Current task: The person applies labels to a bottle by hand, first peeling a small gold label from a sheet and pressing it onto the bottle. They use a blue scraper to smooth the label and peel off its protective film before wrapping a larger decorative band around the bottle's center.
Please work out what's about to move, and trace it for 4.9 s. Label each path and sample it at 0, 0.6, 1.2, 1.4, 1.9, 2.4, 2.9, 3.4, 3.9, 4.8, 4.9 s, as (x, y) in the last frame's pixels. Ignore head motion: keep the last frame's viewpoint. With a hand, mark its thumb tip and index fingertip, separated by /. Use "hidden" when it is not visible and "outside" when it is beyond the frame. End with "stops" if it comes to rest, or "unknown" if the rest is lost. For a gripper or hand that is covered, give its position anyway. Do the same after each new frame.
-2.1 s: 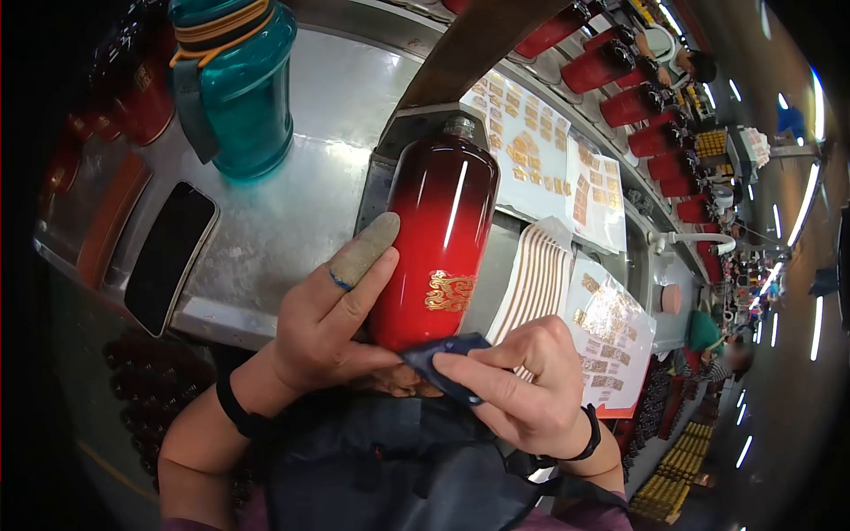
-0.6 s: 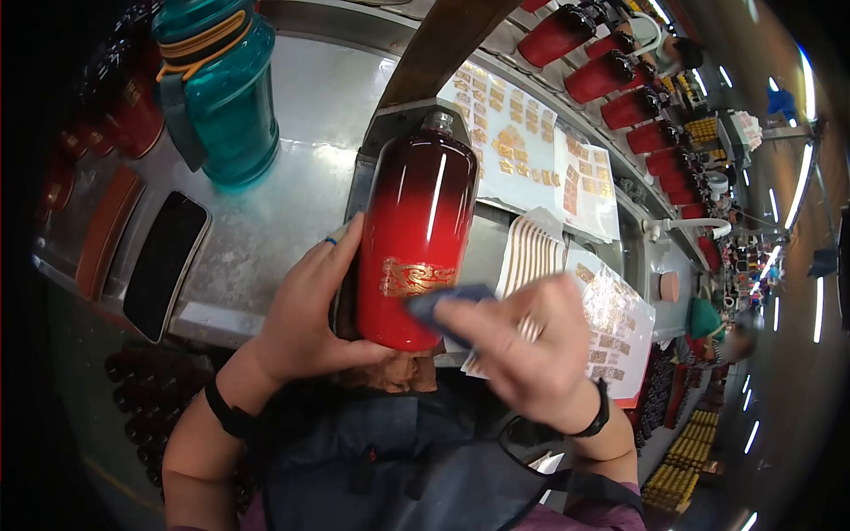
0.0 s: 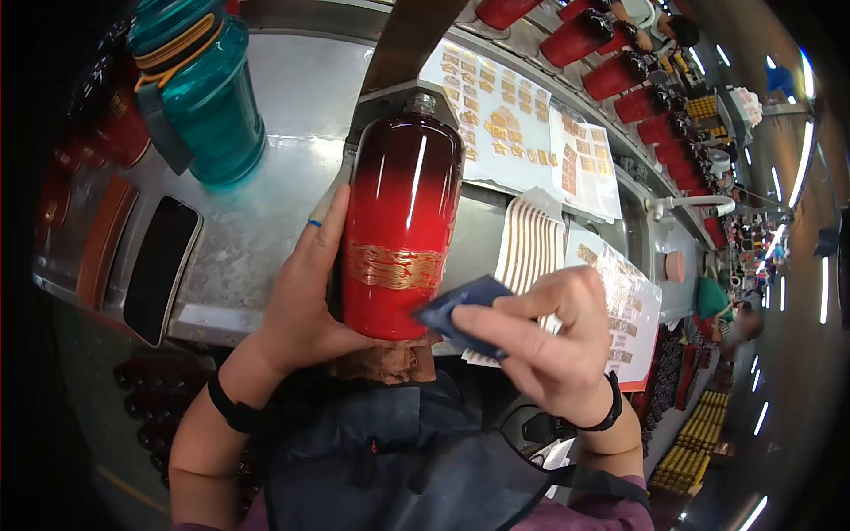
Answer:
red and black liquor bottle: (402, 222) (403, 224) (404, 225) (401, 223) (400, 224) (394, 224) (397, 222) (402, 223) (407, 225) (410, 234) (424, 237)
blue scraper: (465, 313) (435, 324) (436, 299) (444, 284) (435, 292) (433, 307) (451, 294) (463, 243) (507, 231) (631, 324) (631, 334)
left hand: (397, 324)/(347, 179) (396, 328)/(347, 183) (393, 329)/(345, 182) (390, 331)/(346, 192) (395, 324)/(361, 206) (396, 326)/(365, 218) (401, 319)/(363, 197) (408, 331)/(357, 193) (396, 327)/(352, 197) (398, 346)/(384, 250) (398, 336)/(416, 274)
right hand: (491, 351)/(461, 318) (460, 358)/(428, 321) (462, 342)/(429, 297) (471, 325)/(441, 280) (471, 336)/(437, 289) (466, 338)/(429, 283) (479, 281)/(457, 239) (467, 269)/(450, 233) (493, 263)/(488, 225) (651, 308)/(638, 293) (655, 319)/(639, 316)

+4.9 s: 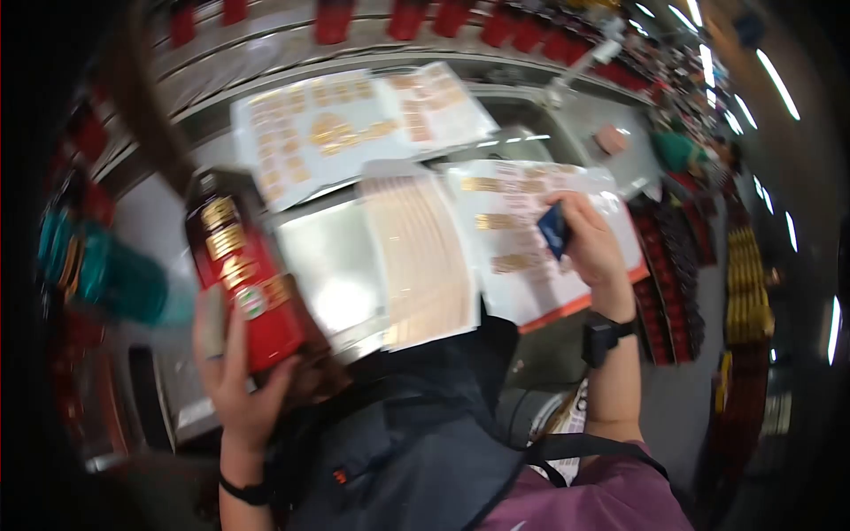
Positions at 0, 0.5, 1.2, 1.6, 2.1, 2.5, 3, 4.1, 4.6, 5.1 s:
blue scraper: (552, 230) (573, 327) hidden hidden hidden hidden (578, 233) (528, 248) (384, 379) (365, 427)
small clear label with gold text: hidden (548, 286) (539, 289) (533, 284) (519, 288) (518, 289) (545, 193) (414, 240) (312, 371) (280, 390)
left hand: (284, 359)/(238, 304) (261, 349)/(207, 310) (262, 347)/(206, 309) (258, 348)/(205, 312) (262, 350)/(207, 314) (263, 350)/(208, 316) (261, 353)/(204, 317) (346, 357)/(283, 285) (299, 387)/(286, 387) (286, 419)/(280, 415)
right hand: (570, 197)/(549, 206) (561, 286)/(556, 284) (524, 335)/(535, 314) (515, 326)/(534, 289) (511, 327)/(522, 296) (526, 313)/(528, 302) (560, 195)/(556, 191) (460, 225)/(442, 222) (310, 364)/(316, 352) (295, 392)/(290, 388)

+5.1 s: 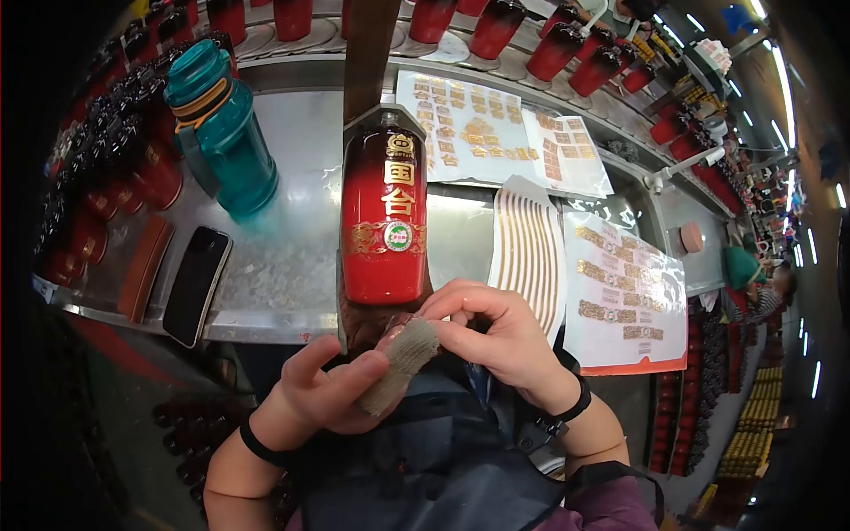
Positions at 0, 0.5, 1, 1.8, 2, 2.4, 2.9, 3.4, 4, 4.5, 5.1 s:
red and black liquor bottle: (385, 212) (385, 212) (380, 205) (380, 205) (382, 205) (379, 202) (383, 197) (382, 195) (384, 195) (392, 191) (411, 196)
blue scraper: (481, 382) (462, 334) (468, 320) (464, 316) (465, 315) (463, 315) (471, 320) (522, 326) (540, 336) (542, 334) (544, 345)
small clear label with gold text: (405, 325) (385, 276) (396, 265) (396, 268) (397, 265) (390, 262) (396, 261) (450, 273) (472, 282) (481, 280) (481, 288)
left hand: (382, 358)/(392, 349) (324, 275)/(312, 240) (389, 268)/(341, 204) (379, 258)/(342, 201) (379, 260)/(344, 202) (356, 245)/(328, 186) (357, 244)/(376, 190) (357, 238)/(373, 191) (350, 237)/(371, 195) (351, 239)/(376, 191) (380, 235)/(410, 195)
right hand: (429, 330)/(420, 326) (407, 276)/(406, 271) (423, 264)/(425, 254) (417, 263)/(425, 249) (419, 261)/(426, 246) (418, 259)/(421, 242) (421, 265)/(423, 249) (473, 278)/(465, 267) (498, 286)/(491, 273) (501, 284)/(493, 269) (504, 293)/(494, 278)

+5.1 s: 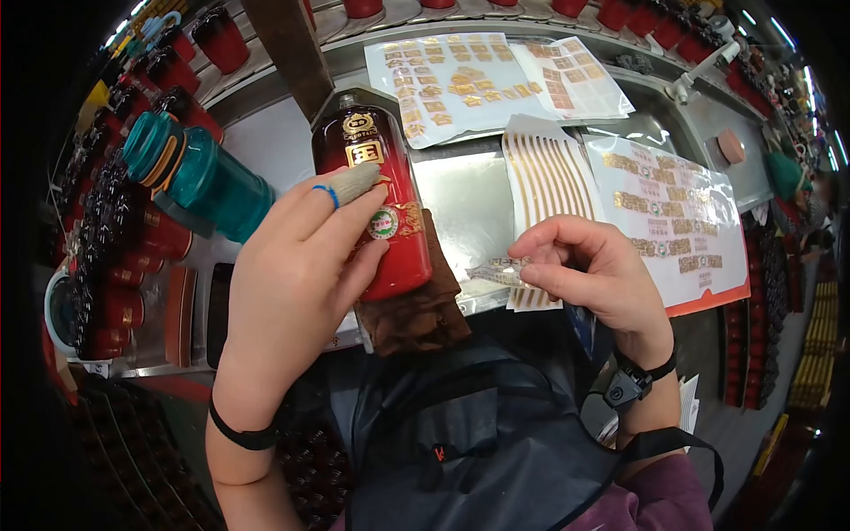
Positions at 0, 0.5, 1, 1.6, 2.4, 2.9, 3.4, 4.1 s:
red and black liquor bottle: (373, 199) (373, 201) (341, 197) (338, 189) (348, 198) (357, 196) (354, 199) (351, 202)
blue scraper: (582, 328) (568, 328) (507, 347) (492, 330) (475, 312) (468, 311) stops
small clear label with gold text: (498, 272) (477, 271) (403, 303) (335, 313) (389, 262) stops
left hand: (365, 245)/(379, 193) (339, 246)/(342, 190) (361, 237)/(314, 184) (274, 249)/(311, 208) (364, 250)/(326, 200) (365, 254)/(337, 202) (351, 248)/(338, 201) (370, 260)/(331, 207)
right hand: (526, 273)/(512, 255) (502, 277)/(488, 256) (430, 313)/(412, 283) (369, 311)/(342, 260) (415, 257)/(422, 221) (403, 260)/(413, 199) (408, 254)/(411, 199) (411, 250)/(412, 201)

